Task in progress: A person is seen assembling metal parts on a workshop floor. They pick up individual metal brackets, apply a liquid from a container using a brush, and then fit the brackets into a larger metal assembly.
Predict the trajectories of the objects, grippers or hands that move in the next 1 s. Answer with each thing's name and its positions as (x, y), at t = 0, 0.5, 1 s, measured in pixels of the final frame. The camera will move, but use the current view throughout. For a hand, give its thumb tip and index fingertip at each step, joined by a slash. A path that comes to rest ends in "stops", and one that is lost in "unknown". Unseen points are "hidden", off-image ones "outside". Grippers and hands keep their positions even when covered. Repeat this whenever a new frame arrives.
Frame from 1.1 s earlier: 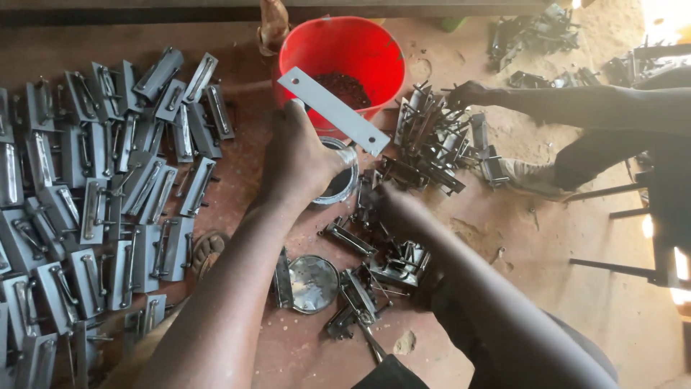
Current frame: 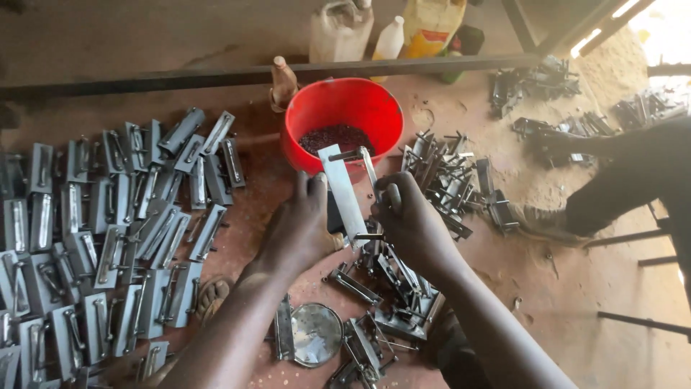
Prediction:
flat grey metal plate with two holes: (343, 196) (351, 202) (358, 209)
narrow metal bracket with two bolts: (375, 191) (366, 201) (363, 211)
left hand: (339, 239)/(324, 182) (339, 241)/(331, 185) (354, 253)/(335, 210)
right hand: (375, 212)/(379, 190) (367, 206)/(375, 198) (358, 220)/(370, 216)

